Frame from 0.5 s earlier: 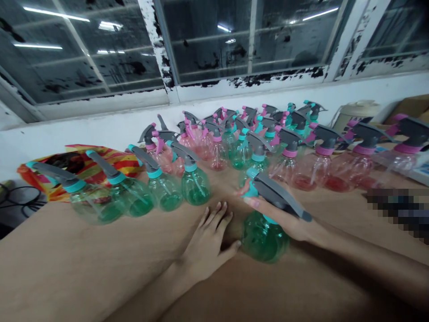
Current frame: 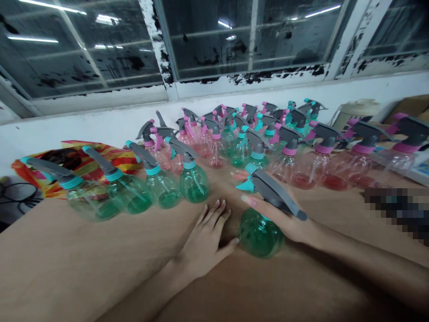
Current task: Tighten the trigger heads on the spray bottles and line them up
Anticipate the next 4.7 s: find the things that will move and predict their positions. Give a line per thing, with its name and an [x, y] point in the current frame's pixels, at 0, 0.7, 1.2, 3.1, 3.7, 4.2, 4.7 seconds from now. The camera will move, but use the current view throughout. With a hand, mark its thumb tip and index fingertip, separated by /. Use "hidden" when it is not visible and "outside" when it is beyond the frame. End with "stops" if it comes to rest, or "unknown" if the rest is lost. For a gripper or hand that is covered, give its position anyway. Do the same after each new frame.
right hand: [245, 201]/[240, 185] [245, 199]/[241, 197] [244, 201]/[238, 187] [246, 205]/[241, 187] [253, 203]/[241, 195] [244, 204]/[245, 203] [247, 223]/[266, 218]

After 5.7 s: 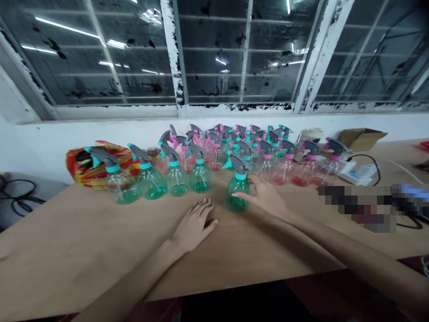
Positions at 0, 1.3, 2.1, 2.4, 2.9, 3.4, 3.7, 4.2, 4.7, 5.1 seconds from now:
green spray bottle with grey and teal trigger: [239, 186] [223, 167] stops
green spray bottle with grey and teal trigger: [245, 160] [245, 160] [245, 167] [250, 173] [255, 205] [265, 208] [267, 205] [256, 184] [253, 178] [253, 178]
left hand: [218, 219]/[215, 207] [211, 223]/[210, 209] [210, 223]/[210, 208] [211, 220]/[210, 206] [255, 236]/[242, 196] [266, 244]/[255, 202] [268, 244]/[258, 200] [241, 229]/[236, 202] [240, 225]/[236, 205] [239, 223]/[236, 205]
right hand: [237, 194]/[243, 182] [232, 172]/[236, 163] [240, 166]/[250, 164] [243, 175]/[255, 172] [254, 216]/[259, 200] [263, 205]/[255, 179] [257, 190]/[247, 177] [249, 172]/[242, 164] [246, 169]/[241, 163] [246, 167]/[241, 165]

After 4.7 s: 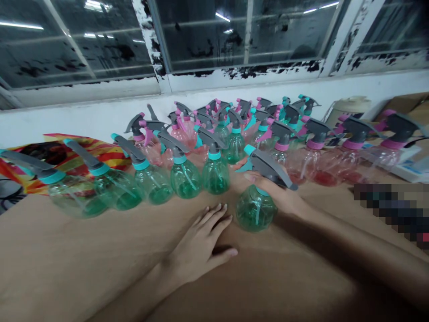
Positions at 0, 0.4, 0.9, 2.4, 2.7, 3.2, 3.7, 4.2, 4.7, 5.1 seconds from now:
green spray bottle with grey and teal trigger: [257, 197] [257, 197] [262, 215] stops
right hand: [246, 177]/[238, 166] [246, 176]/[239, 170] [246, 192]/[242, 196] [241, 194]/[240, 195] [240, 197]/[230, 181] [239, 197]/[229, 182] [240, 190]/[240, 195] [238, 194]/[231, 172] [240, 196]/[234, 182] [237, 195]/[241, 197]

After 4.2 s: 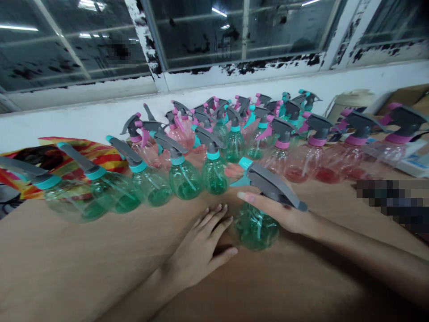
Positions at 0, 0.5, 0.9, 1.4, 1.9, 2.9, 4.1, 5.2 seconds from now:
green spray bottle with grey and teal trigger: [259, 213] [259, 213] [260, 215] [260, 214] [260, 214] [261, 219] hidden [246, 165]
right hand: [238, 196]/[230, 173] [240, 198]/[234, 183] [237, 197]/[241, 198] [240, 196]/[235, 183] [241, 208]/[226, 179] [239, 212]/[236, 197] unknown

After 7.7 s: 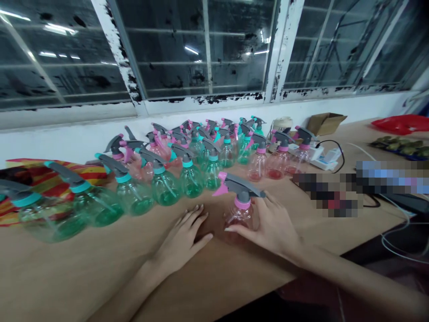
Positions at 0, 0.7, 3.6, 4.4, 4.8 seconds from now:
pink spray bottle with grey and pink trigger: [241, 213] [235, 204] hidden [219, 194] [220, 194]
right hand: [231, 228]/[246, 206] [228, 202]/[223, 181] unknown

